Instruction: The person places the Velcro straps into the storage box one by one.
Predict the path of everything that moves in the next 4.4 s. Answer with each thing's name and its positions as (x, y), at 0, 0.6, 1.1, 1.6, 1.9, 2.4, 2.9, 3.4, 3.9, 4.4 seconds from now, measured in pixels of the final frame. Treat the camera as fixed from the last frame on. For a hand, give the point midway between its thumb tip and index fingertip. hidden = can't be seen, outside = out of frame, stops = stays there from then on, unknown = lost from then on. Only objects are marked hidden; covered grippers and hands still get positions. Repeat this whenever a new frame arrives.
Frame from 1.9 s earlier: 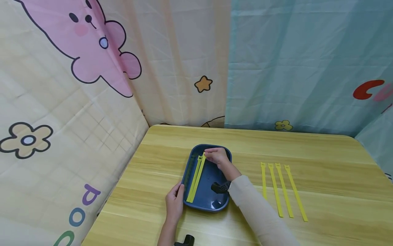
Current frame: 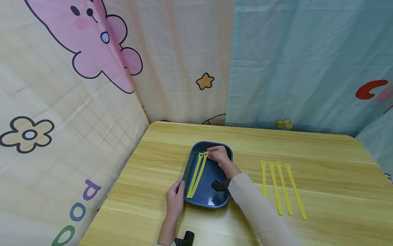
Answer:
right hand: (206, 152) (207, 152) (206, 149) (205, 150) (202, 149) (204, 148) (212, 146) (221, 145) (229, 145) (239, 147)

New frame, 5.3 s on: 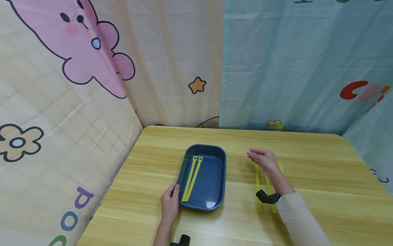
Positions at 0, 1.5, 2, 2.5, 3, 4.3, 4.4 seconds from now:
right hand: (248, 152) (257, 160) stops

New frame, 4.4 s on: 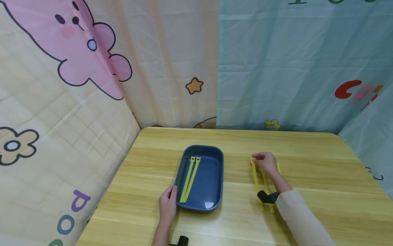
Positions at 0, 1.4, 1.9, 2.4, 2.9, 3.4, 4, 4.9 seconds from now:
yellow Velcro strap: (257, 184) (257, 180) (257, 180) (257, 179) (256, 178) (255, 176) (255, 172) (244, 165)
right hand: (253, 159) (258, 156) (259, 155) (259, 154) (259, 152) (258, 152) (258, 151) (246, 145)

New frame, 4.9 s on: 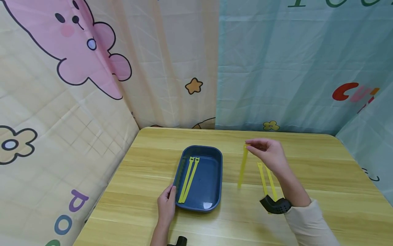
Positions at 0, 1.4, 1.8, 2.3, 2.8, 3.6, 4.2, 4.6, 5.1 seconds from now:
yellow Velcro strap: (243, 165) (217, 162) (211, 167) (203, 172) (195, 180) stops
right hand: (245, 145) (218, 140) (212, 146) (205, 151) (197, 160) (197, 161) (199, 158) stops

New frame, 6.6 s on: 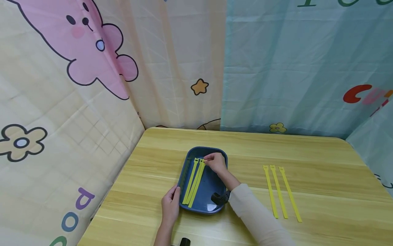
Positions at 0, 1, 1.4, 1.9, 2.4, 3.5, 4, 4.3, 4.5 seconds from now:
right hand: (203, 161) (206, 162) (207, 161) (208, 159) (205, 155) (220, 152) (229, 153) (233, 154) (236, 154)

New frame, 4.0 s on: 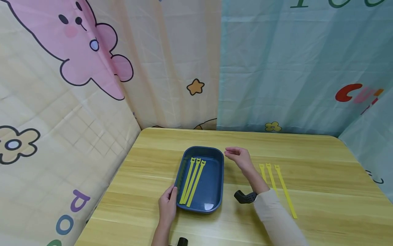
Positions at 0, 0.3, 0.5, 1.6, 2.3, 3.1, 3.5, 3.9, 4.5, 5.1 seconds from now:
yellow Velcro strap: (263, 174) (263, 174) (263, 174) (263, 174) (263, 174) (263, 174) (263, 174) (263, 174) (267, 190) (268, 189)
right hand: (225, 152) (230, 153) (232, 153) (249, 157) (261, 157) (266, 163) (264, 164) (262, 165) stops

